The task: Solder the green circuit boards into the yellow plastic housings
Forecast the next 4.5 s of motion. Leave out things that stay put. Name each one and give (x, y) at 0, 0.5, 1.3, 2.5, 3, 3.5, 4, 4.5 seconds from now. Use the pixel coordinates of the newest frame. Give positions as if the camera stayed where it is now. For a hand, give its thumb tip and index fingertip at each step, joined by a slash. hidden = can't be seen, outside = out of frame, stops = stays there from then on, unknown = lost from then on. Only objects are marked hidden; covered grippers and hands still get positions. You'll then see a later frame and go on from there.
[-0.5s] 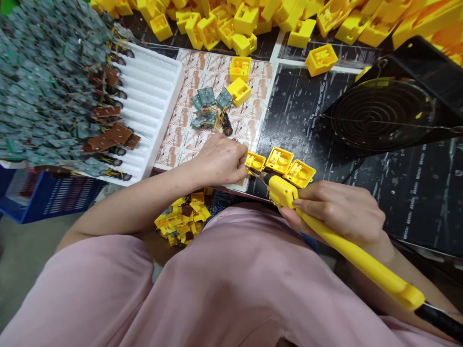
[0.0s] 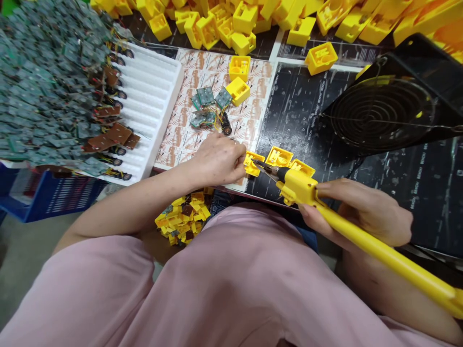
yellow soldering gun: (301, 188) (289, 195) (291, 195) (294, 183) (314, 183) (336, 155) (302, 138) (312, 134)
yellow plastic housing: (254, 164) (254, 164) (254, 164) (254, 164) (254, 164) (255, 166) (255, 176) (255, 176)
yellow plastic housing: (302, 170) (302, 170) (302, 170) (302, 170) (302, 170) (302, 170) (291, 165) (293, 163)
green circuit board with wires: (203, 119) (203, 119) (203, 119) (203, 119) (203, 119) (203, 119) (207, 113) (213, 105)
left hand: (239, 165)/(234, 165) (238, 164)/(237, 166) (241, 164)/(238, 162) (240, 157)/(241, 159) (241, 159)/(241, 160) (253, 177)/(263, 155) (206, 126)/(208, 123) (219, 86)/(211, 96)
right hand: (297, 202)/(309, 191) (285, 209)/(302, 215) (291, 210)/(302, 216) (291, 199)/(303, 202) (305, 197)/(317, 205) (300, 188)/(317, 160) (280, 173)/(283, 155) (278, 169)/(281, 150)

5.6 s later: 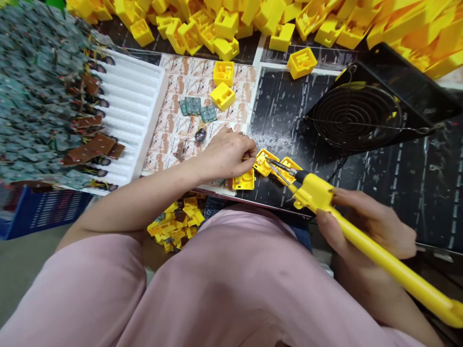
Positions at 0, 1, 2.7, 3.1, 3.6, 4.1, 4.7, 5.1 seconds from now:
yellow soldering gun: (315, 193) (301, 200) (331, 183) (329, 160) (310, 98) (278, 106) (275, 124) (273, 125)
yellow plastic housing: (289, 170) (289, 170) (289, 170) (288, 171) (270, 139) (261, 138) (260, 148) (260, 150)
left hand: (250, 158)/(249, 160) (255, 158)/(248, 158) (257, 152)/(252, 154) (258, 157)/(261, 142) (257, 187)/(265, 164) (238, 151)/(242, 144) (214, 143)/(221, 138) (207, 153)/(201, 149)
right hand: (314, 208)/(334, 191) (302, 212)/(311, 225) (320, 204)/(346, 195) (295, 189)/(301, 171) (277, 155)/(282, 121) (262, 151)/(261, 124) (260, 160)/(257, 141) (258, 161)/(256, 142)

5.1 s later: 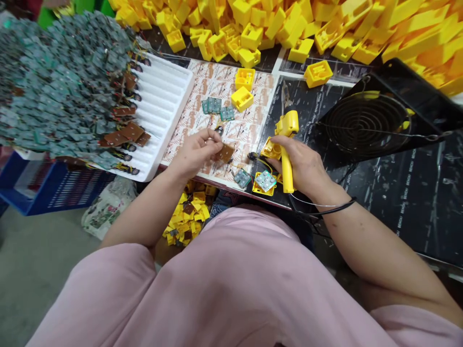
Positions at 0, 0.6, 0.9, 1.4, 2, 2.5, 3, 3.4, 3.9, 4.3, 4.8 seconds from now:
yellow soldering gun: (287, 126) (289, 124) (292, 123) (287, 126) (378, 174) (314, 169) (305, 169) (330, 171) (324, 171) (323, 171) (309, 178)
left hand: (224, 146)/(218, 143) (236, 161)/(232, 162) (239, 157)/(240, 159) (241, 154)/(241, 156) (255, 145)/(256, 145) (258, 143)/(255, 144) (261, 144)/(258, 143) (261, 144)/(258, 144) (262, 144)/(257, 144) (260, 143)/(261, 142) (259, 151)/(256, 154)
right hand: (270, 159)/(269, 141) (269, 161)/(270, 140) (268, 161)/(272, 137) (266, 165)/(269, 142) (389, 186)/(417, 158) (309, 183)/(329, 175) (300, 184)/(318, 187) (322, 184)/(338, 189) (317, 184)/(342, 164) (316, 187)/(344, 164) (301, 192)/(317, 192)

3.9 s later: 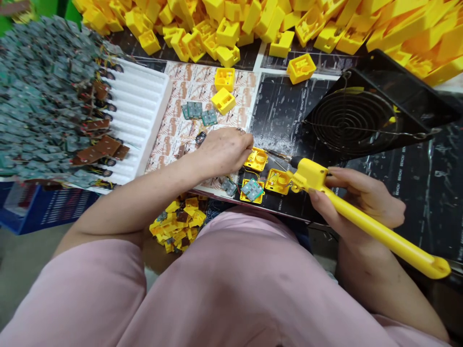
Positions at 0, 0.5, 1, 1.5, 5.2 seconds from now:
yellow soldering gun: (310, 176) (310, 177) (296, 185) (316, 184) hidden
left hand: (247, 149)/(244, 148) (245, 147)/(247, 146) (245, 157)/(243, 159) (247, 156)/(244, 161) (197, 221)/(198, 216)
right hand: (305, 190)/(327, 170) (304, 192)/(330, 170) (290, 199)/(305, 199) (316, 207)/(325, 203) unknown

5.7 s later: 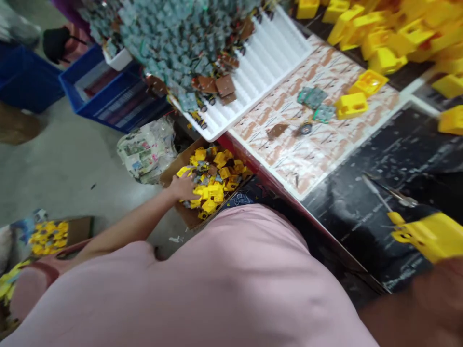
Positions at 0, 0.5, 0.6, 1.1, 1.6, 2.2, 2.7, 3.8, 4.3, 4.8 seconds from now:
yellow soldering gun: hidden outside outside outside (414, 209) (417, 204) (426, 205) (409, 194) (441, 210) outside
yellow plastic housing: (352, 105) (352, 105) (369, 90) (322, 186) (326, 173) (320, 179) (325, 189) stops
yellow plastic housing: (369, 84) (369, 84) (397, 60) (355, 211) (352, 205) (357, 210) (350, 205) (353, 203) (358, 205) (360, 206)
left hand: (203, 197)/(197, 188) (341, 126)/(356, 104) (369, 108)/(385, 74) (322, 204)/(351, 190) (322, 180)/(327, 167) (315, 197)/(333, 175) (302, 116)/(291, 112) (303, 162)/(295, 163) (311, 171)/(314, 174) (317, 174)/(310, 176)

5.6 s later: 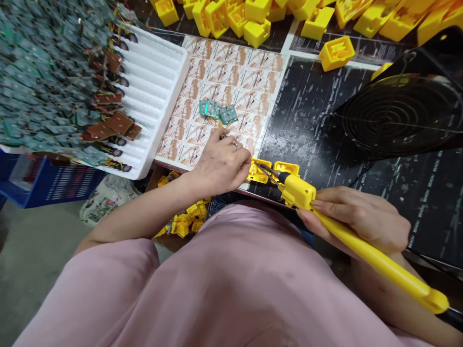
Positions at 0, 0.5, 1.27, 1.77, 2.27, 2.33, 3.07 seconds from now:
yellow soldering gun: (298, 193) (318, 191) (298, 203) (340, 188) (348, 156) (339, 154) (311, 151)
yellow plastic housing: (260, 171) (260, 171) (260, 171) (260, 171) (260, 171) (260, 171) (251, 165)
yellow plastic housing: (287, 172) (287, 172) (287, 172) (287, 172) (287, 172) (287, 172) (273, 172)
green circuit board with wires: (211, 109) (211, 109) (211, 109) (211, 109) (215, 125) (216, 128) (224, 160)
left hand: (247, 160)/(243, 164) (247, 160)/(242, 163) (247, 169)/(243, 172) (248, 169)/(243, 171) (231, 107)/(226, 109) (230, 109)/(225, 110) (234, 193)/(241, 198)
right hand: (300, 206)/(311, 213) (316, 208)/(327, 210) (299, 219)/(315, 223) (326, 215)/(358, 193) (312, 188)/(313, 167) (307, 187)/(307, 170) (271, 189)/(283, 164)

